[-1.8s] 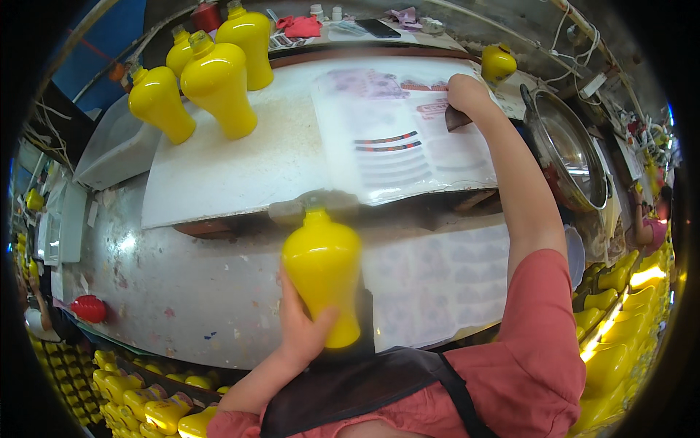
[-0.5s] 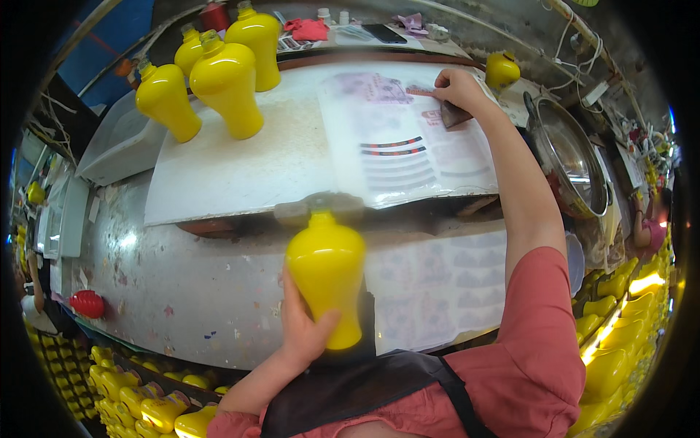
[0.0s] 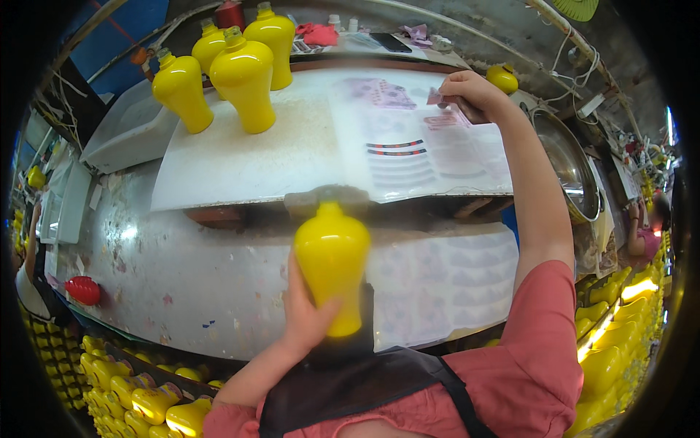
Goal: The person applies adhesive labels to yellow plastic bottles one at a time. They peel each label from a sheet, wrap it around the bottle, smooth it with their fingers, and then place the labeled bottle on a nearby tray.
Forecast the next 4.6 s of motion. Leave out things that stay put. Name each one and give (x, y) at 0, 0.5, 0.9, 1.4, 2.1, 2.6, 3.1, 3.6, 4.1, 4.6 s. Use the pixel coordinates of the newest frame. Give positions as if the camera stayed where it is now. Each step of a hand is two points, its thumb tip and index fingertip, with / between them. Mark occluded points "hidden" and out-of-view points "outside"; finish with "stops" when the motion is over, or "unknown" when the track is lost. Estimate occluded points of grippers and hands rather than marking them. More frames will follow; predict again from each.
red patterned label strip: (436, 96) (384, 260) (361, 311) (375, 344) (329, 317) (327, 316) (341, 303) (342, 306) (341, 318) (347, 317)
flat brown scraper: (471, 111) (466, 315) (434, 354) (435, 377) (391, 383) (397, 345) (404, 332) (418, 318) (374, 352) (376, 352)
left hand: (337, 295)/(298, 246) (382, 309)/(376, 266) (346, 314)/(343, 300) (347, 345)/(345, 333) (292, 319)/(301, 306) (269, 313)/(277, 302) (291, 299)/(296, 297) (283, 296)/(276, 275) (333, 307)/(307, 262) (338, 315)/(310, 269)
right hand: (442, 91)/(442, 97) (401, 276)/(406, 272) (380, 326)/(380, 318) (387, 367)/(358, 330) (354, 361)/(343, 330) (398, 308)/(389, 296) (406, 300)/(399, 286) (411, 278)/(413, 259) (349, 312)/(368, 260) (347, 319)/(367, 261)

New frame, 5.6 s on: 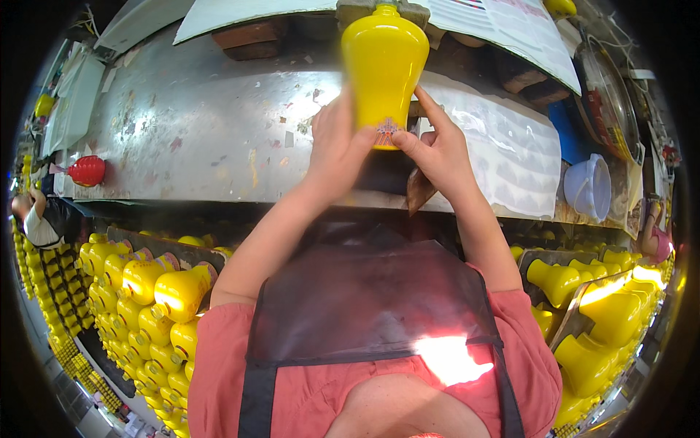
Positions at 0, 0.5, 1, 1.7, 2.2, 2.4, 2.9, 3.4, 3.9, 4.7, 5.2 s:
flat brown scraper: (419, 189) (416, 187) (416, 189) (430, 175) (398, 100) (389, 102) (412, 123) (388, 126) (432, 127) (414, 208) (408, 207)
left hand: (373, 130)/(352, 80) (372, 120)/(355, 80) (373, 125)/(355, 79) (374, 127)/(356, 79) (381, 135)/(358, 79) (380, 135)/(359, 83) (375, 134)/(356, 84) (375, 150)/(357, 104) (373, 165)/(355, 120) (371, 164)/(347, 118) (375, 171)/(359, 121)
right hand: (393, 132)/(417, 83) (396, 128)/(414, 85) (395, 128)/(414, 85) (430, 108)/(426, 93) (404, 119)/(401, 99) (400, 128)/(393, 101) (421, 128)/(424, 104) (403, 123)/(400, 101) (438, 108)/(435, 96) (413, 166)/(422, 119) (401, 160)/(427, 107)

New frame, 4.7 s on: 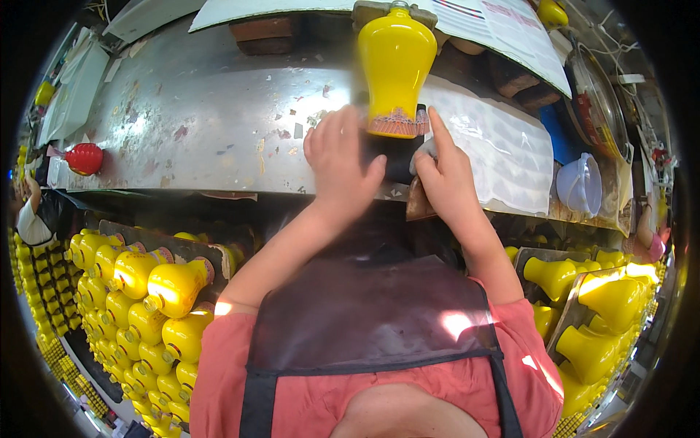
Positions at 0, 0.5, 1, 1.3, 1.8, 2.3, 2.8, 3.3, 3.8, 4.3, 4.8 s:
red patterned label strip: (396, 125) (396, 127) (397, 129) (399, 125) (403, 119) (409, 120) (398, 125) (395, 126) (407, 131) (409, 131) (400, 127)
flat brown scraper: (419, 200) (414, 198) (404, 179) (406, 178) (415, 178) (423, 181) (423, 175) (442, 176) (444, 177) (442, 169) (432, 172)
left hand: (378, 157)/(357, 111) (381, 164)/(369, 113) (384, 167)/(370, 114) (384, 164)/(366, 114) (392, 155)/(373, 111) (383, 149)/(377, 119) (396, 130)/(398, 82) (396, 132)/(383, 73) (394, 126)/(367, 75) (400, 133)/(365, 70) (395, 135)/(366, 75)
right hand: (418, 159)/(426, 117) (407, 153)/(432, 105) (391, 138)/(427, 77) (399, 135)/(433, 81) (404, 129)/(438, 82) (414, 132)/(438, 83) (400, 126)/(431, 74) (420, 123)/(426, 91) (424, 126)/(424, 131) (427, 120)/(419, 122) (418, 122)/(418, 129)

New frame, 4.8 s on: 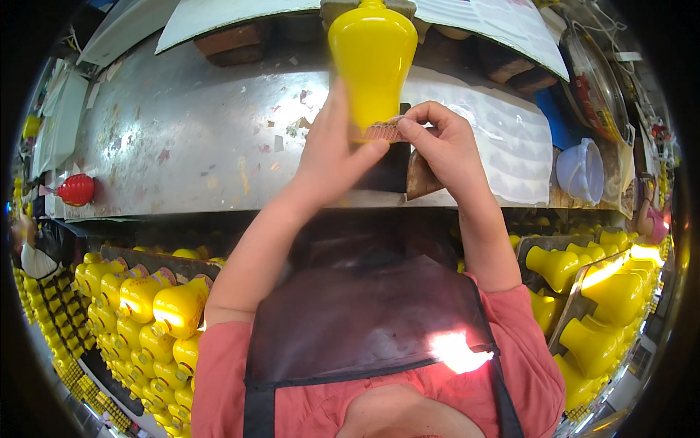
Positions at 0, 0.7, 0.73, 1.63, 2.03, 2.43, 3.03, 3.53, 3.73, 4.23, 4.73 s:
flat brown scraper: (421, 176) (416, 175) (416, 176) (409, 175) (413, 175) (417, 174) (409, 204) (416, 195) (408, 187) (429, 192) (418, 180)
left hand: (379, 139)/(343, 78) (378, 125)/(339, 71) (379, 126)/(339, 71) (371, 129)/(342, 78) (373, 133)/(342, 79) (373, 130)/(340, 75) (372, 139)/(350, 76) (367, 136)/(344, 80) (368, 128)/(343, 79) (367, 142)/(343, 77) (365, 125)/(341, 74)
right hand: (402, 124)/(403, 131) (395, 124)/(393, 119) (395, 124)/(393, 118) (388, 122)/(388, 97) (388, 124)/(388, 98) (392, 121)/(391, 95) (414, 156)/(400, 109) (396, 136)/(404, 111) (376, 132)/(388, 104) (401, 135)/(397, 106) (388, 123)/(387, 95)

